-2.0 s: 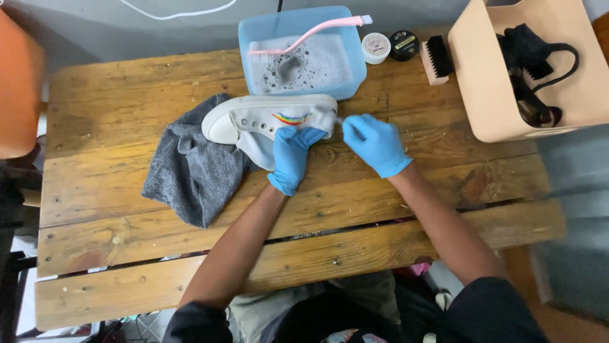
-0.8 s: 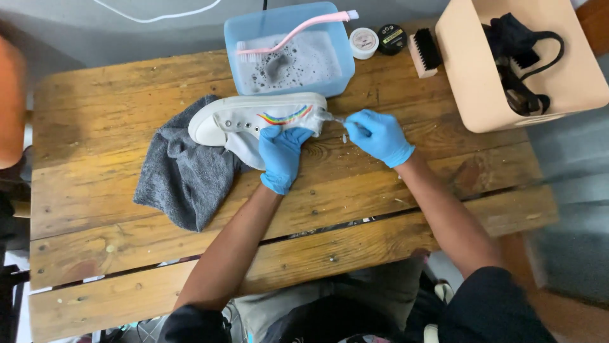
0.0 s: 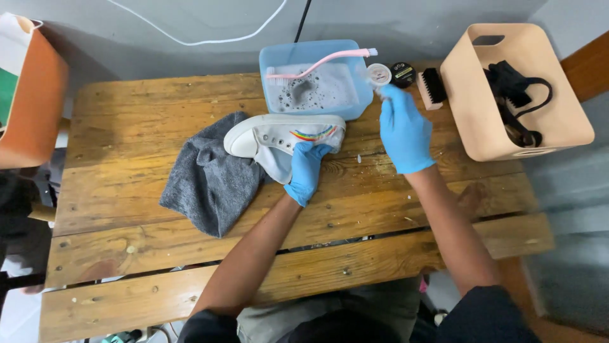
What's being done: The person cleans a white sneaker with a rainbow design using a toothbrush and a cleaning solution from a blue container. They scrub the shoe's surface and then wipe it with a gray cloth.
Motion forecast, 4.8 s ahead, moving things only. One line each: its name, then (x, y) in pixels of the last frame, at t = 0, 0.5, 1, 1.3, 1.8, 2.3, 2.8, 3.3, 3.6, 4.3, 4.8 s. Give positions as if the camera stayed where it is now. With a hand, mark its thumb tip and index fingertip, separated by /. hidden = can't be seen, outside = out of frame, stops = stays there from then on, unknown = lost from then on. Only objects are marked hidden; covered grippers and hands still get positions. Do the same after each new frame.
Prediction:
clear toothbrush: (380, 91) (381, 104) (367, 91) (354, 97) (325, 72) (364, 96) (352, 140) (355, 142) (359, 139) (355, 141) (350, 142)
right hand: (383, 106)/(379, 95) (391, 109)/(386, 103) (375, 109)/(374, 111) (361, 107)/(369, 117) (342, 76)/(338, 84) (373, 98)/(376, 103) (360, 146)/(360, 147) (368, 143)/(368, 149) (368, 142)/(369, 147) (365, 144)/(367, 150) (360, 142)/(363, 148)

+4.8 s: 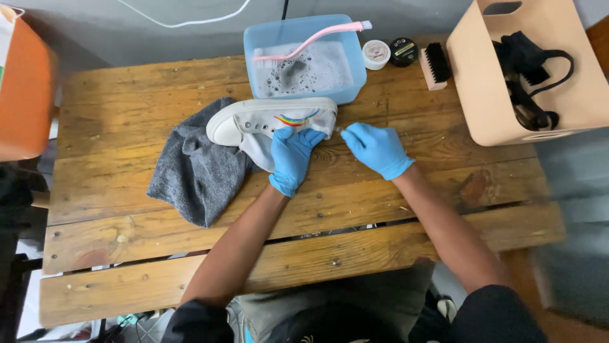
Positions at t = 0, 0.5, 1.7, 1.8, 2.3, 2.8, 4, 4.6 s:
clear toothbrush: (339, 130) (327, 135) (341, 138) (347, 128) (337, 124) (347, 132) (355, 116) (340, 142)
left hand: (288, 122)/(308, 109) (298, 129)/(312, 115) (286, 129)/(304, 120) (288, 130)/(305, 121) (292, 133)/(309, 123) (293, 133)/(306, 123) (288, 134)/(302, 127) (287, 130)/(300, 120)
right hand: (349, 129)/(353, 136) (341, 134)/(344, 141) (354, 132)/(358, 141) (359, 127)/(362, 137) (345, 125)/(349, 132) (358, 125)/(363, 136) (362, 122)/(367, 130) (355, 133)/(362, 143)

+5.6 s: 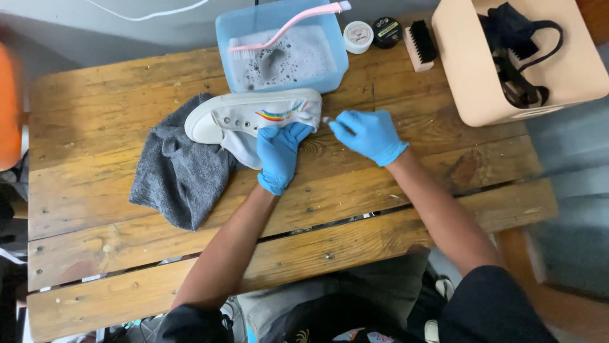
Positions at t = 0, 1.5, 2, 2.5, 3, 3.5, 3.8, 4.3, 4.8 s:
clear toothbrush: (325, 119) (325, 111) (334, 103) (334, 109) (326, 119) (322, 123) (328, 114) (324, 109) (312, 124)
left hand: (277, 125)/(292, 109) (284, 125)/(294, 104) (282, 128)/(293, 108) (278, 128)/(290, 108) (280, 126)/(292, 106) (280, 125)/(294, 104) (282, 124)/(294, 106) (285, 122)/(296, 107) (289, 118)/(300, 101)
right hand: (338, 115)/(346, 125) (330, 118)/(340, 127) (339, 117)/(350, 124) (343, 115)/(353, 125) (339, 117)/(347, 131) (335, 119)/(339, 129) (339, 119)/(343, 128) (332, 116)/(339, 126) (321, 124)/(329, 135)

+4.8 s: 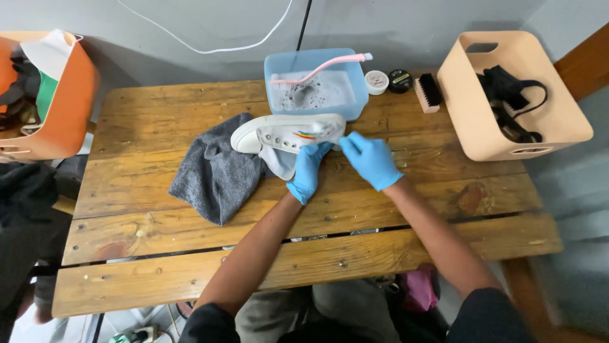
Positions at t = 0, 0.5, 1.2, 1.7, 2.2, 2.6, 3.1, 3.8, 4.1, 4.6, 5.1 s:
white sneaker with rainbow design: (287, 134) (288, 135) (285, 137) (286, 150) (291, 148) (298, 127) (317, 53) (294, 70) (288, 73) (290, 83) (280, 82)
clear toothbrush: (337, 139) (347, 135) (340, 140) (338, 81) (320, 91) (361, 84) (404, 35) (375, 74) (358, 104) (356, 100) (363, 88)
left hand: (314, 140)/(324, 127) (312, 153)/(327, 139) (304, 150)/(317, 141) (317, 157)/(298, 149) (320, 158)/(305, 147) (313, 133)/(309, 120) (295, 51)/(319, 49) (340, 76)/(321, 55) (335, 79)/(309, 55) (327, 93)/(303, 66) (324, 92)/(299, 58)
right hand: (344, 139)/(350, 150) (352, 142)/(359, 152) (351, 143)/(357, 151) (351, 94)/(350, 90) (332, 89)/(333, 94) (373, 84)/(375, 87) (419, 51)/(418, 48) (396, 83)/(393, 76) (380, 103)/(378, 93) (373, 109)/(371, 102) (379, 105)/(377, 99)

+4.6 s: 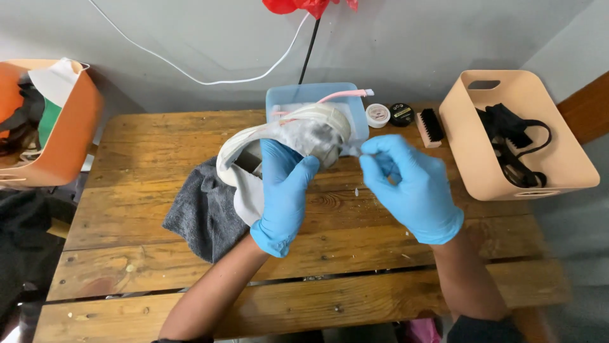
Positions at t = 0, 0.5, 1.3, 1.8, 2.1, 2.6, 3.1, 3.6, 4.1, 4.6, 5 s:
white sneaker with rainbow design: (283, 136) (273, 134) (277, 138) (270, 140) (263, 147) (259, 151) (255, 164) (308, 142) (303, 140) (303, 188) (305, 189)
clear toothbrush: (351, 150) (359, 139) (352, 152) (357, 142) (350, 162) (352, 158) (360, 148) (375, 145) (382, 159) (343, 181) (346, 181)
left hand: (321, 147)/(297, 120) (317, 145)/(293, 110) (322, 148)/(292, 107) (329, 157)/(300, 110) (331, 165)/(312, 117) (336, 170)/(319, 129) (329, 167)/(298, 137) (312, 152)/(300, 131) (294, 130)/(311, 125) (294, 140)/(309, 184) (301, 148)/(320, 182)
right hand: (369, 159)/(366, 153) (375, 157)/(372, 152) (369, 158)/(367, 153) (377, 150)/(371, 145) (373, 156)/(368, 149) (371, 162)/(365, 155) (372, 158)/(369, 153) (388, 157)/(391, 133) (402, 165)/(395, 148) (357, 181)/(356, 182) (352, 188)/(360, 183)

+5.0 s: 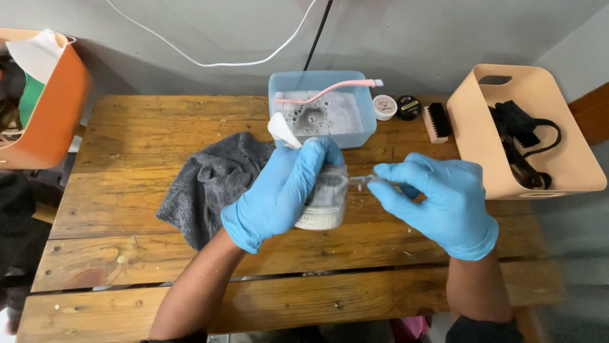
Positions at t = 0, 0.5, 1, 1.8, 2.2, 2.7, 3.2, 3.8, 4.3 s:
white sneaker with rainbow design: (319, 189) (316, 182) (316, 162) (318, 138) (319, 147) (357, 174) (374, 137) (373, 133) (342, 117)
clear toothbrush: (360, 179) (347, 192) (354, 193) (365, 166) (393, 108) (414, 92) (498, 99) (476, 102) (390, 112)
left hand: (318, 145)/(333, 181) (311, 140)/(329, 175) (297, 170)/(298, 185) (311, 227)/(298, 225) (322, 255)/(296, 238) (337, 306)/(320, 268) (282, 197)/(291, 190) (355, 162)/(338, 150) (322, 126)/(316, 136)
right hand: (365, 187)/(375, 183) (365, 184)/(382, 187) (375, 191)/(374, 191) (381, 166)/(382, 183) (406, 120)/(405, 143) (402, 110)/(372, 105) (442, 112)/(435, 85) (427, 112)/(447, 69) (391, 110)/(394, 108)

